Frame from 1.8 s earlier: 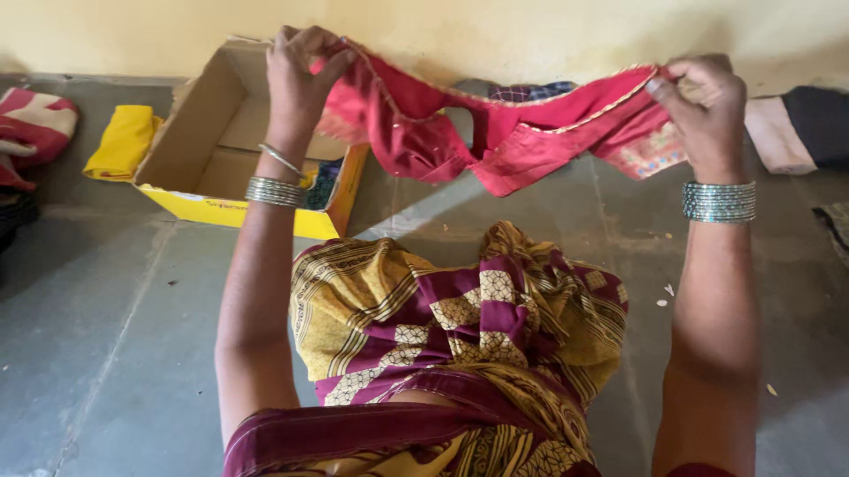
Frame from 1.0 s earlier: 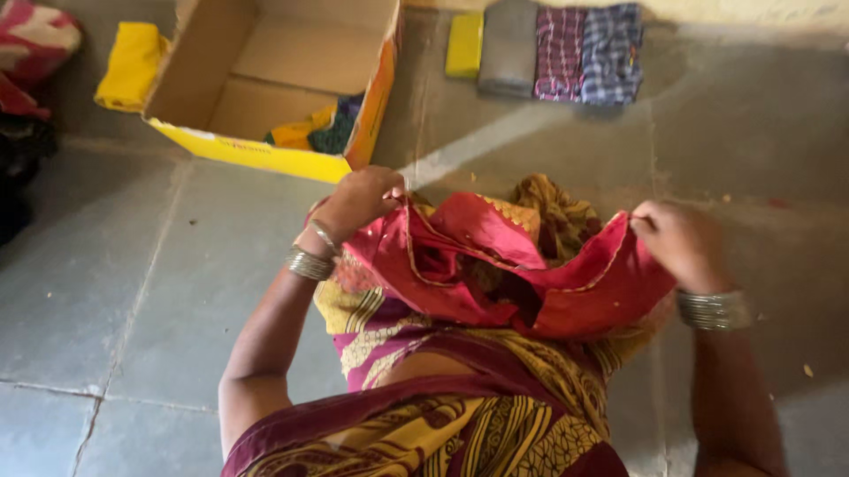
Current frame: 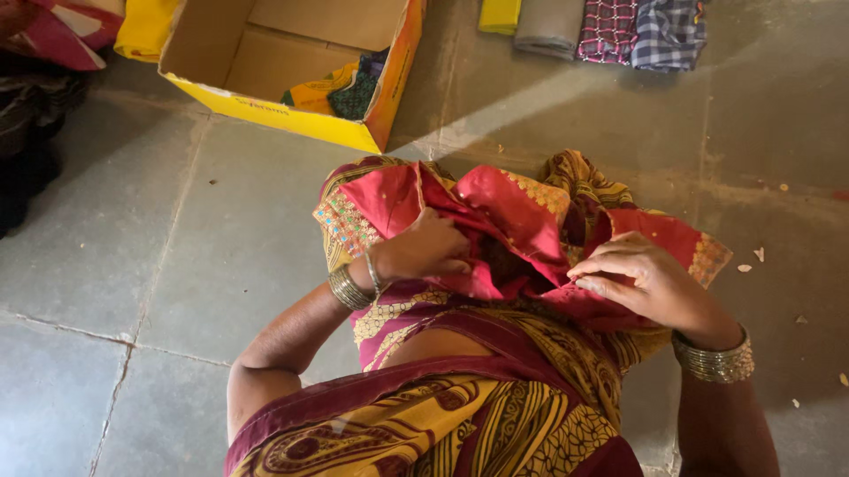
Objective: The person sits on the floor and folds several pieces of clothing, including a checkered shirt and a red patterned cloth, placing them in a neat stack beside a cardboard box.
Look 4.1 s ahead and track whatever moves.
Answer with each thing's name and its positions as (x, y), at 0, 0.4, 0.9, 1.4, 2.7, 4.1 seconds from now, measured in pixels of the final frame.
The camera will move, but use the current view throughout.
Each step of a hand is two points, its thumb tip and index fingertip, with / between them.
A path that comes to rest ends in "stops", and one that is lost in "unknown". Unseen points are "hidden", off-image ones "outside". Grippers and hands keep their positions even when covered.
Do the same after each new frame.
red blouse with gold trim: (517, 245) (494, 243) (465, 241) (460, 244) (445, 231) (467, 251)
left hand: (466, 273)/(460, 261) (482, 249)/(479, 241) (461, 250)/(466, 231) (457, 226)/(466, 224) (469, 258)/(473, 254) (425, 246)/(426, 219)
right hand: (585, 285)/(574, 272) (550, 272)/(537, 252) (507, 254)/(500, 243) (513, 263)/(501, 246) (484, 276)/(477, 261) (537, 262)/(546, 234)

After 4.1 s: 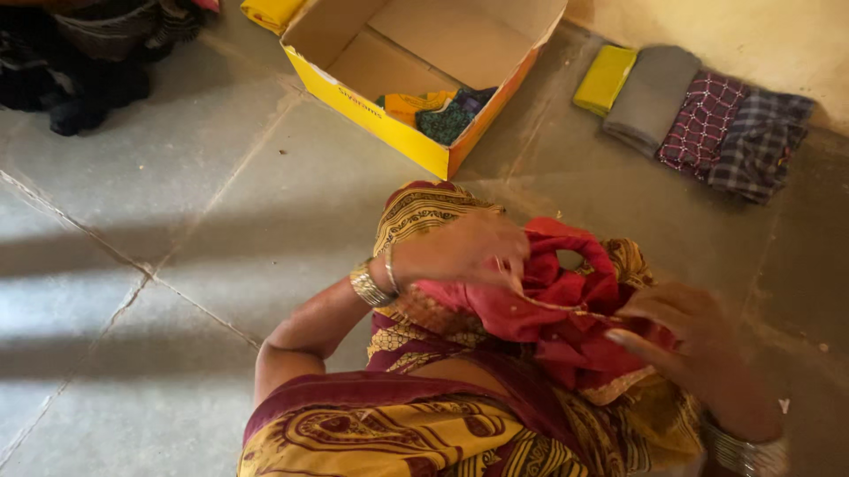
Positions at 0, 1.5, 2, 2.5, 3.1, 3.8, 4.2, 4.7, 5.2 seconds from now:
red blouse with gold trim: (544, 305) (684, 132) (591, 165) (564, 200) (537, 217) (534, 225) (548, 187) (559, 152) (592, 200)
left hand: (511, 288)/(518, 264) (548, 16)/outside (603, 125)/(604, 36) (569, 149)/(594, 103) (568, 151)/(575, 158) (559, 181)/(576, 182) (553, 109)/(562, 105) (546, 70)/(554, 67) (586, 160)/(618, 109)
right hand: (606, 335)/(621, 312) outside (703, 141)/(665, 134) (626, 185)/(593, 179) (585, 238)/(554, 226) (587, 244)/(556, 232) (616, 219)/(594, 195) (600, 194)/(616, 184) (634, 198)/(660, 192)

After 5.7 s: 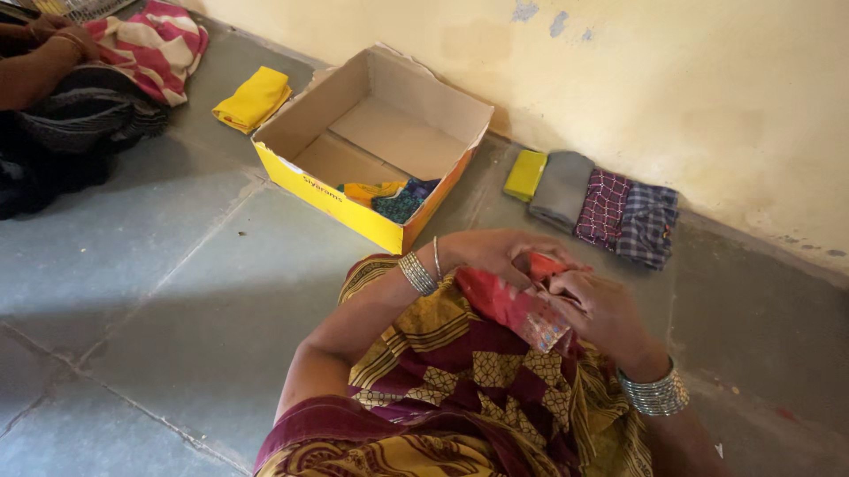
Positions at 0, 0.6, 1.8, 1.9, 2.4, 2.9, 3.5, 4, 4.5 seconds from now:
red blouse with gold trim: (520, 298) (545, 258) (548, 310) (545, 317) (570, 292) (600, 294) (533, 236) (518, 252) (514, 254)
left hand: (528, 293)/(572, 261) (540, 276)/(547, 217) (550, 247)/(545, 234) (551, 248)/(545, 237) (531, 259)/(532, 233) (493, 260)/(498, 247) (482, 258)/(487, 250) (496, 259)/(506, 242) (484, 263)/(497, 253)
right hand: (550, 300)/(559, 291) (601, 237)/(599, 222) (562, 261)/(577, 252) (560, 262)/(571, 256) (593, 234)/(583, 237) (686, 246)/(677, 208) (590, 272)/(583, 271) (534, 253)/(537, 240) (544, 243)/(552, 239)

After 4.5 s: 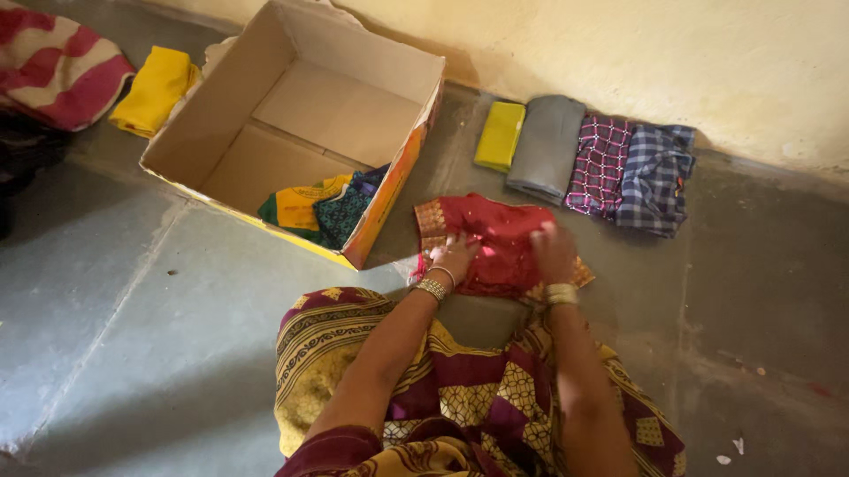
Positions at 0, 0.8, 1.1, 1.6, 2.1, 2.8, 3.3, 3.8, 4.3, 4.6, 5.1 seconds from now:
red blouse with gold trim: (499, 245) (501, 253) (498, 252) (491, 247) (491, 246) (489, 247) (483, 250) (482, 246) (482, 245) (476, 248) (474, 252)
left hand: (465, 260)/(479, 244) (467, 260)/(476, 224) (463, 265)/(467, 227) (487, 255)/(479, 216) (489, 257)/(477, 215) (524, 263)/(528, 266) (484, 252)/(473, 243) (471, 246)/(472, 224) (481, 244)/(474, 243) (508, 265)/(521, 236) (504, 282)/(536, 260)
right hand: (532, 231)/(543, 223) (546, 216)/(554, 205) (559, 215)/(568, 207) (502, 246)/(521, 230) (551, 244)/(563, 231) (553, 250)/(559, 242) (510, 254)/(506, 246) (491, 256)/(497, 257) (476, 260)/(477, 257) (552, 245)/(553, 242) (559, 242)/(566, 230)

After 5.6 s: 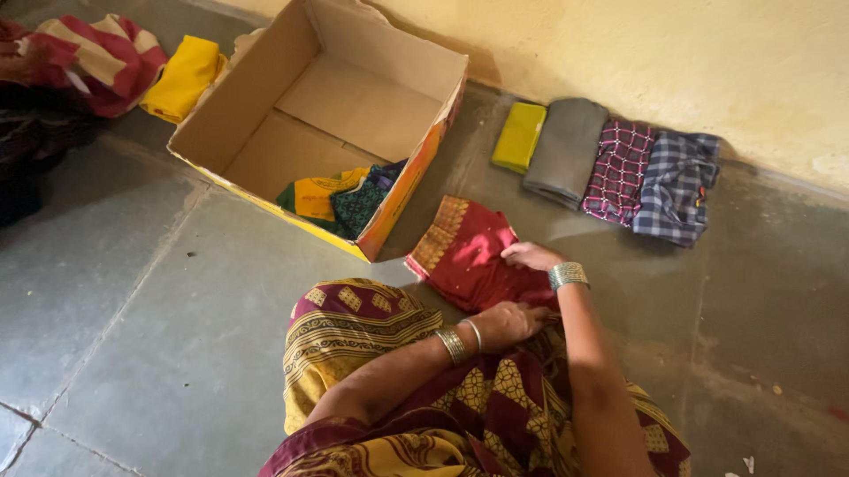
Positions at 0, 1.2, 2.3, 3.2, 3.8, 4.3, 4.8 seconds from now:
red blouse with gold trim: (478, 258) (483, 238) (517, 244) (489, 234) (487, 239) (481, 228) (489, 234)
left hand: (532, 318)/(551, 306) (457, 232)/(472, 219) (500, 249)/(507, 233) (485, 220)/(489, 203) (497, 232)/(501, 229) (488, 238)/(491, 216) (485, 207)/(487, 225)
right hand: (505, 256)/(498, 259) (464, 258)/(480, 232) (535, 241)/(546, 223) (491, 260)/(496, 231) (508, 249)/(521, 248) (503, 265)/(499, 233) (492, 252)/(502, 237)

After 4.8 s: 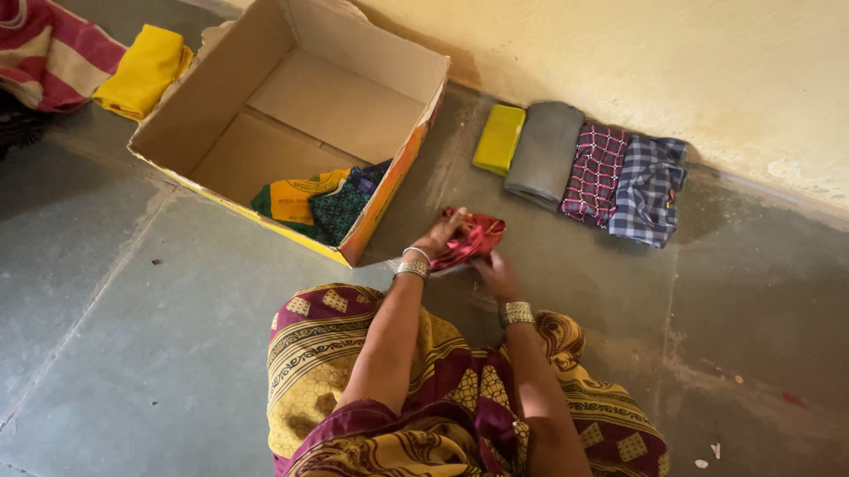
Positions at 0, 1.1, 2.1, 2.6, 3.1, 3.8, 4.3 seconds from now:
red blouse with gold trim: (471, 240) (473, 252) (474, 260) (491, 278) (489, 282) (486, 285) (481, 288)
left hand: (467, 213)/(469, 231) (474, 232)/(462, 215) (471, 285)/(479, 248) (485, 270)/(488, 263) (491, 281)/(484, 250) (491, 270)/(486, 259) (467, 246)/(477, 255)
right hand: (474, 258)/(483, 243) (485, 253)/(489, 233) (489, 257)/(490, 243) (515, 260)/(523, 241) (495, 282)/(504, 276) (492, 288)/(514, 259) (501, 277)/(507, 253)

